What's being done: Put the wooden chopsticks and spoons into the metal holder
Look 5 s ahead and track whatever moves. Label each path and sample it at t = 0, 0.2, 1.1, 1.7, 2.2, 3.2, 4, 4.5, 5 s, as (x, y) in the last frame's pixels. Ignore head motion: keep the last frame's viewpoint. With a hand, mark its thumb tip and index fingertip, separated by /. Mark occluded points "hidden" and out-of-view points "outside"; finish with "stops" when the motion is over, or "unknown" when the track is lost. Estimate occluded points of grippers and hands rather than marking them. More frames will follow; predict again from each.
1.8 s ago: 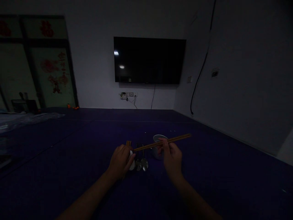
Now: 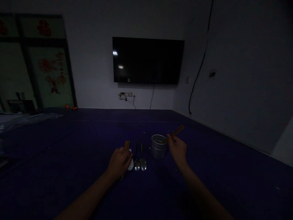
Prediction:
pair of wooden chopsticks: (124, 153) (124, 153) (124, 153) (124, 153) (122, 158) (121, 155) (122, 155) (120, 156) (118, 155)
left hand: (131, 154)/(130, 159) (131, 155)/(130, 159) (129, 153)/(128, 156) (124, 154)/(121, 158) (125, 154)/(121, 159) (122, 154)/(119, 157) (123, 155)/(120, 156) (121, 155)/(119, 156) (119, 156)/(118, 156)
right hand: (167, 135)/(167, 142) (167, 134)/(167, 142) (185, 135)/(191, 130) (138, 162)/(134, 159) stops

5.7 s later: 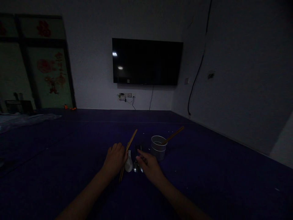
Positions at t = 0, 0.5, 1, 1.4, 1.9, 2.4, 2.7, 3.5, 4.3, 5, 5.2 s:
pair of wooden chopsticks: (125, 152) (138, 156) (145, 153) (183, 142) (175, 137) (170, 140) (168, 139) stops
left hand: (127, 151)/(124, 153) (136, 161)/(135, 161) (137, 161)/(135, 160) (128, 151)/(128, 154) (129, 153)/(129, 157) (130, 154)/(129, 158) (130, 154)/(129, 159) (129, 154)/(129, 159) (129, 154)/(128, 158) (124, 157)/(125, 159) (124, 158)/(125, 159)
right hand: (136, 157)/(135, 151) (142, 150)/(136, 154) (147, 149)/(142, 151) (179, 140)/(174, 137) (174, 136)/(170, 138) (167, 138)/(167, 145) (165, 138)/(166, 146) (166, 139)/(166, 146) (166, 140)/(165, 144) (176, 138)/(172, 144) (172, 141)/(168, 145)

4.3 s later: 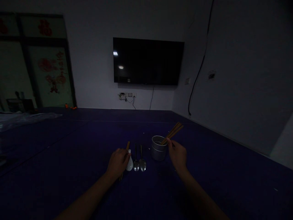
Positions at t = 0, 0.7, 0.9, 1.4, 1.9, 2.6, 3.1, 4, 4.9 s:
pair of wooden chopsticks: (125, 158) (125, 158) (125, 158) (125, 159) (124, 158) (123, 158) (121, 157) (121, 155) (138, 155)
left hand: (130, 153)/(129, 157) (125, 156)/(126, 157) (125, 156)/(126, 158) (126, 156)/(126, 158) (124, 157)/(128, 157) (126, 156)/(125, 158) (123, 155)/(120, 158) (122, 156)/(121, 157) (137, 158)/(134, 159)
right hand: (167, 139)/(166, 143) (177, 137)/(173, 143) (174, 141)/(169, 144) (136, 164)/(133, 163) (137, 162)/(134, 161) (137, 162)/(134, 162) (137, 163)/(134, 163) (137, 163)/(134, 163) (142, 151)/(139, 158)

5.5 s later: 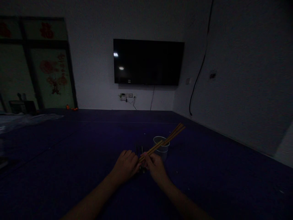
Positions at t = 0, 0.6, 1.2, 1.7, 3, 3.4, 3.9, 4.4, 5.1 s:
pair of wooden chopsticks: (144, 157) (185, 144) (177, 140) (172, 141) (166, 140) (166, 139) (161, 139) stops
left hand: (139, 163)/(136, 164) (131, 154)/(131, 156) (130, 155)/(130, 159) (131, 156)/(130, 161) (131, 158)/(130, 162) (131, 158)/(130, 162) (131, 157)/(130, 163) (131, 158)/(130, 162) (135, 164)/(131, 158)
right hand: (144, 152)/(140, 159) (183, 140)/(175, 138) (175, 137)/(171, 141) (169, 139)/(168, 143) (170, 141)/(168, 145) (169, 140)/(166, 148) (168, 139)/(166, 149) (166, 139)/(165, 151) (172, 140)/(166, 142)

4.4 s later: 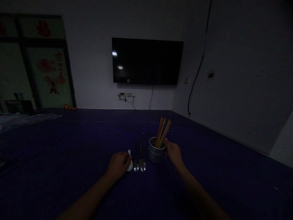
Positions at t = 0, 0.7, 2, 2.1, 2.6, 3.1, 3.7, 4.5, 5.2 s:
white ceramic soup spoon: (131, 164) (130, 160) (128, 160) (128, 160) (125, 153) (140, 152) (140, 155) (137, 154) (158, 132)
left hand: (130, 157)/(129, 161) (134, 163)/(130, 157) (130, 162)/(131, 153) (131, 163)/(131, 153) (127, 153)/(130, 148) (134, 162)/(140, 157) (133, 160)/(136, 152) (127, 158)/(131, 147) (130, 156)/(132, 146)
right hand: (165, 138)/(164, 150) (171, 138)/(164, 140) (137, 166)/(132, 166) (137, 166)/(132, 165) (137, 166)/(133, 167) (148, 151)/(147, 138) (151, 152)/(146, 146) (148, 153)/(144, 147) (169, 140)/(167, 139)

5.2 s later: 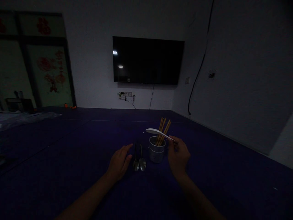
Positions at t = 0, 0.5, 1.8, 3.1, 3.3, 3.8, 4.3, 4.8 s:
white ceramic soup spoon: (158, 132) (167, 139) (162, 144) stops
left hand: (130, 155)/(132, 145) (131, 156)/(133, 146) (133, 157)/(136, 149) (135, 157)/(137, 152) (136, 158)/(136, 158) (137, 166)/(137, 164) (139, 170)/(140, 162) (139, 169)/(140, 162)
right hand: (170, 140)/(168, 139) (175, 136)/(173, 139) (163, 139)/(163, 142) (167, 138)/(169, 135) (154, 150)/(151, 145) (138, 165)/(137, 165) stops

